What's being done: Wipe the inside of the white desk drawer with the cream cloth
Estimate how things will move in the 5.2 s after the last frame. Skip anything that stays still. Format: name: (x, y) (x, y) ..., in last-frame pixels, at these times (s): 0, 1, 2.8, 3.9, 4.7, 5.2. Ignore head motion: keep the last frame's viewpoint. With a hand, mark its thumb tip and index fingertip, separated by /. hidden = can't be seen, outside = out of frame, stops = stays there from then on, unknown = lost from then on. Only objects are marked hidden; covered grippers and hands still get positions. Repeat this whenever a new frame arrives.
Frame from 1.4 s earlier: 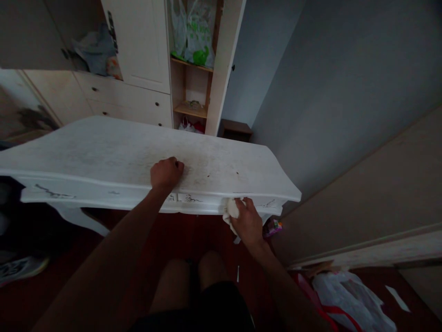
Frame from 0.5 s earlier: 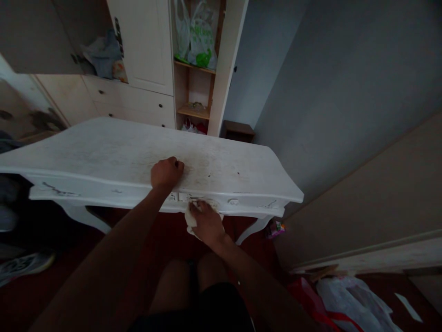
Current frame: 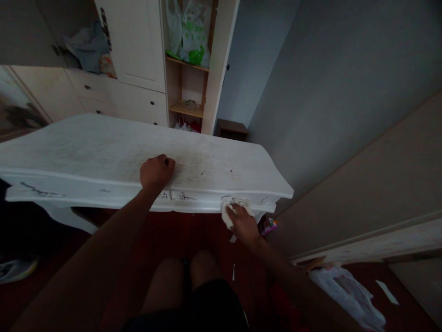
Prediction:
cream cloth: (231, 212) (172, 209) hidden (240, 163) stops
right hand: (236, 224)/(226, 208) (170, 213)/(173, 193) unknown

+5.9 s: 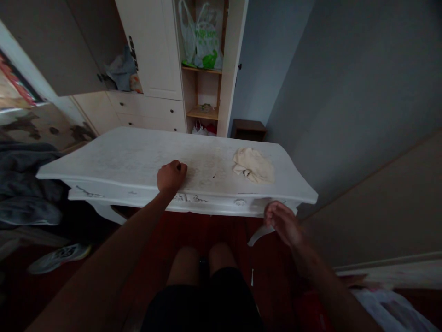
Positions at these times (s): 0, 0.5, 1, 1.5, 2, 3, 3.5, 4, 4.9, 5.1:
cream cloth: (253, 165) (253, 165) (253, 165) (253, 165) (253, 165) (253, 165) (253, 165) (253, 165) (263, 193) (234, 213)
white desk drawer: (240, 202) (241, 202) (242, 216) (243, 242) (240, 256) (243, 249) (244, 248) (240, 247) (242, 248) (245, 248)
left hand: (182, 164)/(181, 169) (182, 165)/(181, 169) (182, 165)/(181, 168) (183, 165)/(181, 168) (183, 165)/(181, 168) (183, 165)/(181, 168) (182, 165)/(181, 168) (191, 154)/(191, 159) (263, 194)/(262, 178) (237, 226)/(245, 211)
right hand: (272, 206)/(270, 211) (243, 201)/(236, 202) (247, 227)/(241, 229) (257, 282)/(246, 290) (253, 310)/(245, 319) (255, 302)/(238, 302) (255, 301)/(238, 302) (252, 297)/(235, 300) (248, 293)/(234, 298) (252, 295)/(235, 300)

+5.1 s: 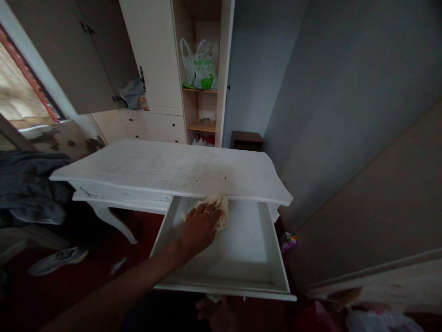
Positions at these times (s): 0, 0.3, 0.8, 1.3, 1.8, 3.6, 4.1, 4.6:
cream cloth: (211, 213) (195, 214) (194, 214) (195, 214) (236, 214) hidden (196, 219) (197, 218)
white desk drawer: (221, 247) (222, 251) (221, 249) (222, 248) (212, 250) hidden hidden hidden
left hand: (212, 224)/(221, 211) (199, 218)/(197, 205) (207, 209)/(195, 203) (215, 209)/(209, 203) (257, 215)/(257, 204) unknown

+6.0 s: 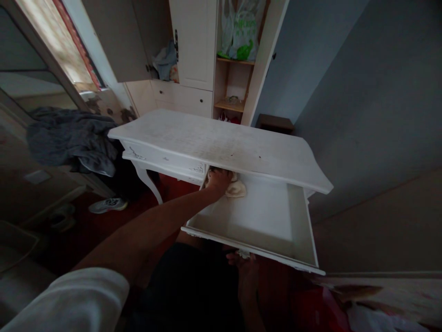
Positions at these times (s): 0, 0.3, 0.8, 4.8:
cream cloth: (230, 184) (224, 193) (222, 218) (257, 221)
left hand: (226, 179)/(228, 174) (222, 200)/(219, 184) (211, 228)/(222, 209) (291, 246)/(286, 216)

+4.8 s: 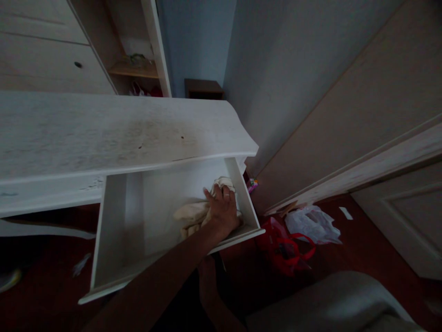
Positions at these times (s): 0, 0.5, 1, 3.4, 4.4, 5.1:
cream cloth: (206, 210) (207, 210) (206, 208) (182, 208) (153, 218) (153, 233)
white desk drawer: hidden hidden (176, 225) hidden (201, 215) (199, 215)
left hand: (240, 218)/(231, 191) (242, 216)/(232, 193) (220, 186)/(220, 182) (202, 199)/(208, 193) (152, 181)/(144, 178) (158, 213)/(150, 207)

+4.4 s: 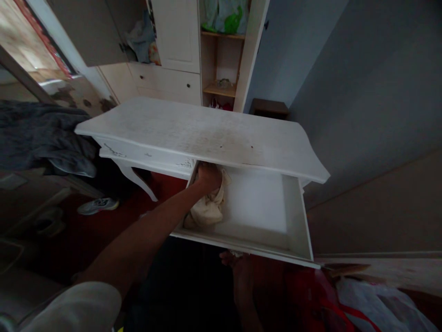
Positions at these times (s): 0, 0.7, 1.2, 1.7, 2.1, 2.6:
cream cloth: (209, 201) (208, 212) (212, 216) (209, 214) (222, 209) (261, 201)
left hand: (218, 172)/(212, 168) (216, 198)/(210, 191) (202, 232)/(219, 204) (199, 212)/(219, 201) (213, 204)/(229, 195) (255, 208)/(264, 191)
right hand: (242, 248)/(229, 253) (243, 249)/(230, 254) (242, 250)/(229, 252) (234, 246)/(233, 240) (234, 244)/(233, 238) (245, 248)/(228, 254)

